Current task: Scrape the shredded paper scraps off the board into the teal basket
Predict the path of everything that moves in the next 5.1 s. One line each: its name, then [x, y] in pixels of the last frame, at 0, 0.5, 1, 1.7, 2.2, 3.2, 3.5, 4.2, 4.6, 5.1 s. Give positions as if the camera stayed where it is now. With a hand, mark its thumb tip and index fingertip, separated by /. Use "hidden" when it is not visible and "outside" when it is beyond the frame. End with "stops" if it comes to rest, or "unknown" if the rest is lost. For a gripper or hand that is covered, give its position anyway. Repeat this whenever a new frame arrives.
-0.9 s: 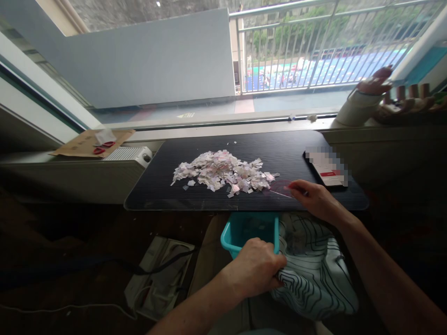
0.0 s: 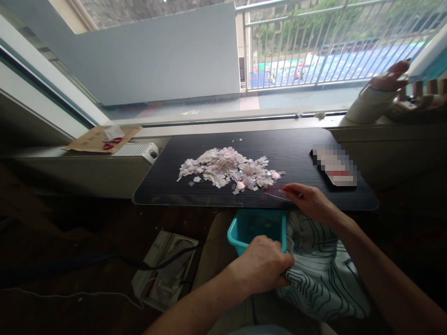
teal plastic basket: [257, 229] [256, 229] [247, 230] [240, 232] [241, 231] [257, 230] stops
container lined with a wavy-striped bag: [322, 267] [320, 265] [310, 260] [302, 261] [303, 261] [325, 270] [321, 268] stops
translucent pink plastic scraper: [277, 192] [270, 201] [274, 183] [284, 182] [283, 190] [273, 204] [283, 192] [281, 192] [284, 194] [276, 196]
left hand: [290, 285]/[282, 268] [288, 283]/[280, 267] [279, 282]/[271, 267] [273, 281]/[266, 268] [273, 282]/[266, 267] [290, 291]/[282, 272] [287, 289]/[279, 272] stops
right hand: [286, 195]/[282, 194] [280, 201]/[276, 201] [282, 188]/[277, 187] [291, 187]/[287, 185] [295, 192]/[289, 191] [284, 203]/[280, 204] [293, 192]/[289, 191] [292, 194]/[289, 193] [295, 194]/[292, 194] [287, 196]/[282, 196]

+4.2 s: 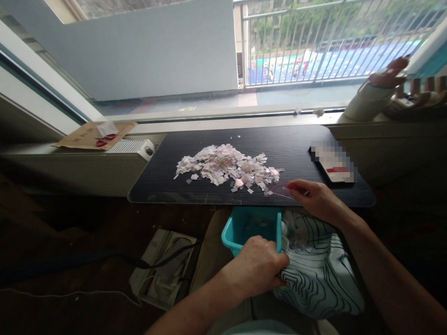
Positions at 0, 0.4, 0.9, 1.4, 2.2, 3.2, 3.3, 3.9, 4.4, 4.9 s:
teal plastic basket: [251, 228] [252, 229] [252, 229] [252, 227] [223, 229] [217, 227] [217, 228] [214, 227] [215, 228] [218, 228]
container lined with a wavy-striped bag: [317, 263] [316, 264] [317, 265] [318, 261] [281, 251] [273, 245] [274, 246] [270, 245] [273, 246] [275, 247]
translucent pink plastic scraper: [279, 190] [282, 191] [274, 194] [269, 197] [263, 189] [291, 196] [285, 201] [278, 200] [274, 190] [272, 187]
left hand: [285, 287]/[277, 268] [285, 285]/[277, 268] [285, 288]/[277, 269] [286, 284]/[277, 267] [253, 274]/[248, 261] [247, 261]/[243, 256] [247, 261]/[243, 256] [245, 259]/[241, 255] [245, 261]/[242, 256] [248, 264]/[244, 258]
right hand: [291, 191]/[287, 191] [293, 191]/[290, 191] [286, 194]/[280, 193] [281, 196]/[275, 195] [274, 192]/[268, 194] [299, 199]/[296, 199] [297, 201]/[294, 201] [288, 200]/[284, 199] [282, 189]/[279, 189] [284, 188]/[280, 188]

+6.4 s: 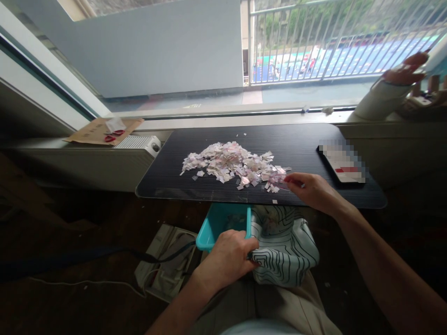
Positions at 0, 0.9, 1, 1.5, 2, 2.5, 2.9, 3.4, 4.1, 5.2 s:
teal plastic basket: [225, 225] [228, 224] [228, 224] [228, 224] [227, 224] [226, 224] [249, 226] [252, 225] [229, 226] [217, 225]
container lined with a wavy-striped bag: [283, 246] [287, 247] [287, 247] [287, 247] [286, 246] [285, 246] [307, 256] [311, 258] [288, 251] [272, 244]
translucent pink plastic scraper: [278, 181] [287, 195] [287, 193] [287, 201] [285, 186] [286, 195] [278, 182] [268, 192] [267, 179] [260, 187]
left hand: [256, 261]/[251, 255] [259, 261]/[254, 255] [259, 261]/[254, 255] [259, 261]/[253, 255] [259, 261]/[253, 255] [258, 261]/[252, 255] [276, 278]/[270, 263] [280, 276]/[274, 263] [261, 272]/[254, 259] [247, 258]/[241, 254]
right hand: [289, 184]/[285, 185] [298, 199]/[294, 198] [298, 197]/[294, 196] [298, 201]/[294, 201] [295, 189]/[291, 188] [297, 196]/[292, 196] [288, 186]/[283, 185] [279, 194]/[274, 195] [277, 185]/[272, 180] [271, 189]/[267, 186]

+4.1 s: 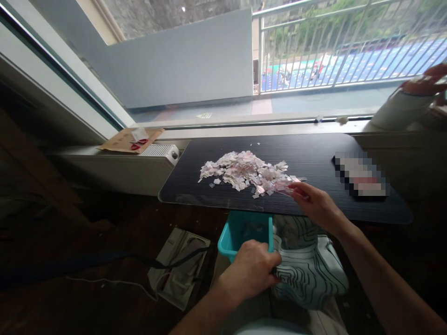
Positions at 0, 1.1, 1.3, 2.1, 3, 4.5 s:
teal plastic basket: [246, 234] [234, 232] [233, 233] [235, 232] [237, 232] [245, 232]
container lined with a wavy-striped bag: [307, 262] [290, 254] [289, 253] [291, 254] [294, 253] [303, 258]
translucent pink plastic scraper: [284, 188] [276, 196] [279, 194] [288, 191] [282, 189] [296, 191]
left hand: [279, 282]/[272, 268] [265, 266]/[259, 262] [263, 266]/[258, 262] [265, 268]/[260, 263] [267, 268]/[262, 263] [274, 272]/[269, 263]
right hand: [294, 195]/[288, 189] [288, 199]/[283, 195] [290, 198]/[285, 193] [298, 197]/[293, 193] [290, 195]/[284, 191] [305, 196]/[302, 191]

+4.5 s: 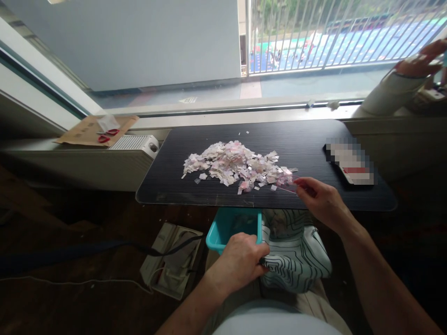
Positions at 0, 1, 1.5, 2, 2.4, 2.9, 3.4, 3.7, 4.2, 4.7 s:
translucent pink plastic scraper: [287, 184] [297, 192] [290, 187] [295, 187] [290, 189] [288, 186] [291, 181] [296, 184] [300, 185] [298, 200]
right hand: [297, 189]/[293, 184] [307, 195]/[302, 191] [303, 192]/[298, 187] [305, 191]/[300, 187] [300, 192]/[295, 187] [301, 189]/[295, 184] [303, 186]/[298, 181] [309, 187]/[304, 182] [312, 190]/[307, 185] [309, 202]/[304, 199]

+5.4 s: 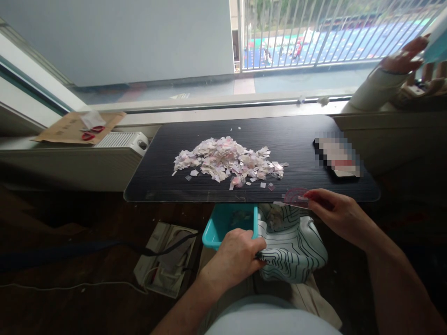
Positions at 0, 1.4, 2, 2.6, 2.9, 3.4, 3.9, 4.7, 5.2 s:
teal plastic basket: [231, 224] [262, 223] [254, 223] [244, 223] [235, 223] [224, 222] [229, 223] [236, 224] [235, 225]
container lined with a wavy-striped bag: [291, 243] [325, 256] [316, 253] [304, 246] [294, 243] [281, 238] [286, 240] [296, 244] [295, 245]
translucent pink plastic scraper: [295, 198] [286, 197] [271, 204] [281, 183] [287, 189] [294, 199] [285, 180] [277, 181] [297, 177]
left hand: [263, 261]/[258, 254] [293, 271]/[286, 257] [285, 270]/[278, 256] [275, 267]/[268, 254] [265, 261]/[260, 251] [256, 252]/[252, 247] [260, 256]/[257, 250] [267, 263]/[263, 254] [267, 263]/[262, 254]
right hand: [306, 201]/[302, 198] [300, 201]/[296, 199] [283, 204]/[278, 205] [292, 187]/[287, 184] [298, 192]/[294, 191] [305, 200]/[301, 200] [296, 182]/[292, 180] [291, 184]/[285, 182] [307, 183]/[302, 180]

